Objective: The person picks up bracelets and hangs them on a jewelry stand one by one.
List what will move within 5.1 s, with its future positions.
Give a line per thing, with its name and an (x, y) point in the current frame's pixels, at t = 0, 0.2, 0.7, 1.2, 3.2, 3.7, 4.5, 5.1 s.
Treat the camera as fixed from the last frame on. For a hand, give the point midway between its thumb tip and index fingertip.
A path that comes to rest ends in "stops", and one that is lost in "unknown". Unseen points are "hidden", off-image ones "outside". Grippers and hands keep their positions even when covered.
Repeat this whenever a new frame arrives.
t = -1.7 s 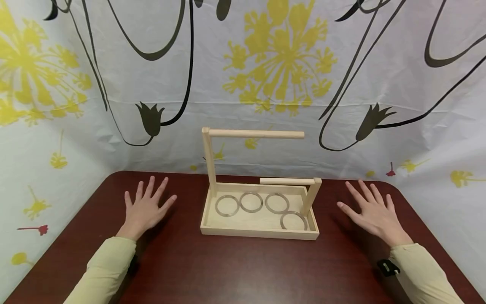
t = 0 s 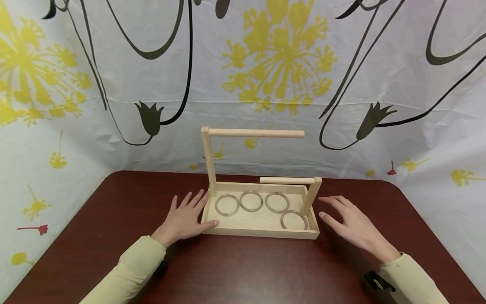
right hand: (324, 206) (320, 208) (311, 213) (299, 216) (274, 218) (255, 213) (233, 204) (226, 199)

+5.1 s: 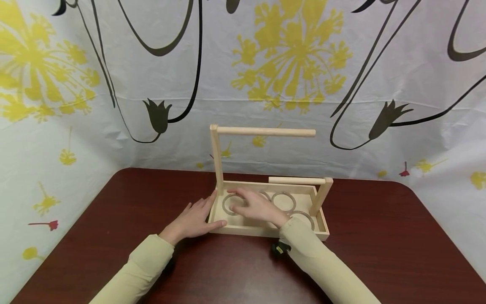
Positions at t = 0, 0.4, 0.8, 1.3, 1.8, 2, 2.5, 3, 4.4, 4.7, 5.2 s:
translucent pale pink bangle bracelet: (235, 204) (235, 204) (235, 204) (234, 207) (233, 207) (233, 207) (232, 207) (234, 207) (242, 203) (245, 198) (262, 187)
right hand: (233, 198) (233, 198) (233, 199) (233, 204) (235, 204) (235, 205) (234, 205) (235, 206) (241, 202) (244, 199) (261, 186)

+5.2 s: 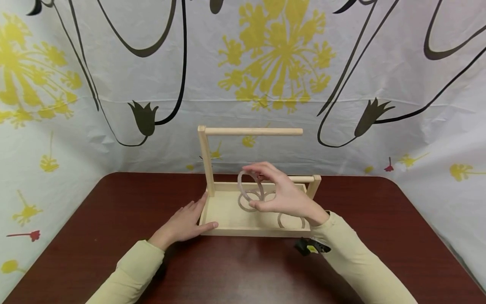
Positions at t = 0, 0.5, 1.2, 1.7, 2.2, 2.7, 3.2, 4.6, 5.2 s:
translucent pale pink bangle bracelet: (251, 187) (267, 177) (291, 158) (302, 140) (301, 133) (290, 130) (269, 127) (224, 137) (218, 138)
right hand: (250, 186) (267, 177) (292, 158) (305, 139) (304, 131) (293, 129) (273, 127) (226, 136) (222, 136)

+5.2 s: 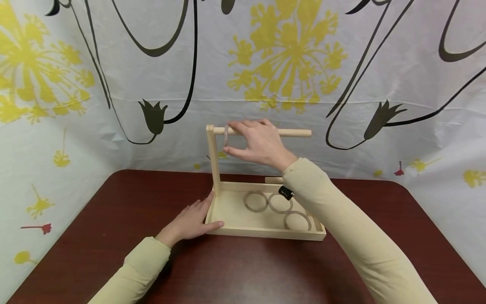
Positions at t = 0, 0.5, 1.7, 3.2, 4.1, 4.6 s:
right hand: (230, 136) (230, 135) (251, 173) (266, 211) (260, 206) (255, 202)

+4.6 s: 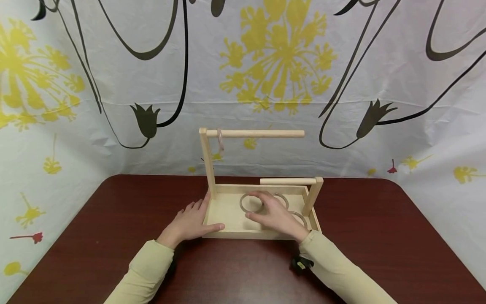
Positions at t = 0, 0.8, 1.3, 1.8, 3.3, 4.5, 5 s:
translucent pale pink bangle bracelet: (251, 203) (251, 203) (247, 204) (239, 208) (237, 208) stops
right hand: (251, 204) (249, 202) (245, 206) (239, 208) (236, 208) (233, 209) (232, 209)

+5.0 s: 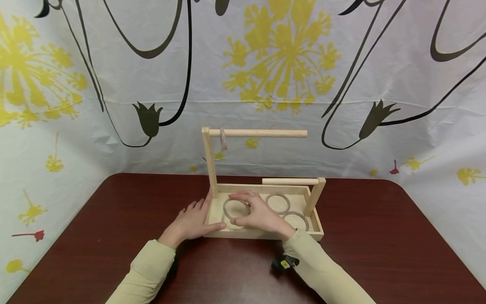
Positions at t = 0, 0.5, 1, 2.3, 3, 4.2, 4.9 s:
translucent pale pink bangle bracelet: (236, 209) (236, 208) (237, 206) (245, 197) (262, 189) (303, 164) (315, 144)
right hand: (234, 208) (233, 207) (235, 205) (242, 196) (261, 188) (300, 161) (313, 141)

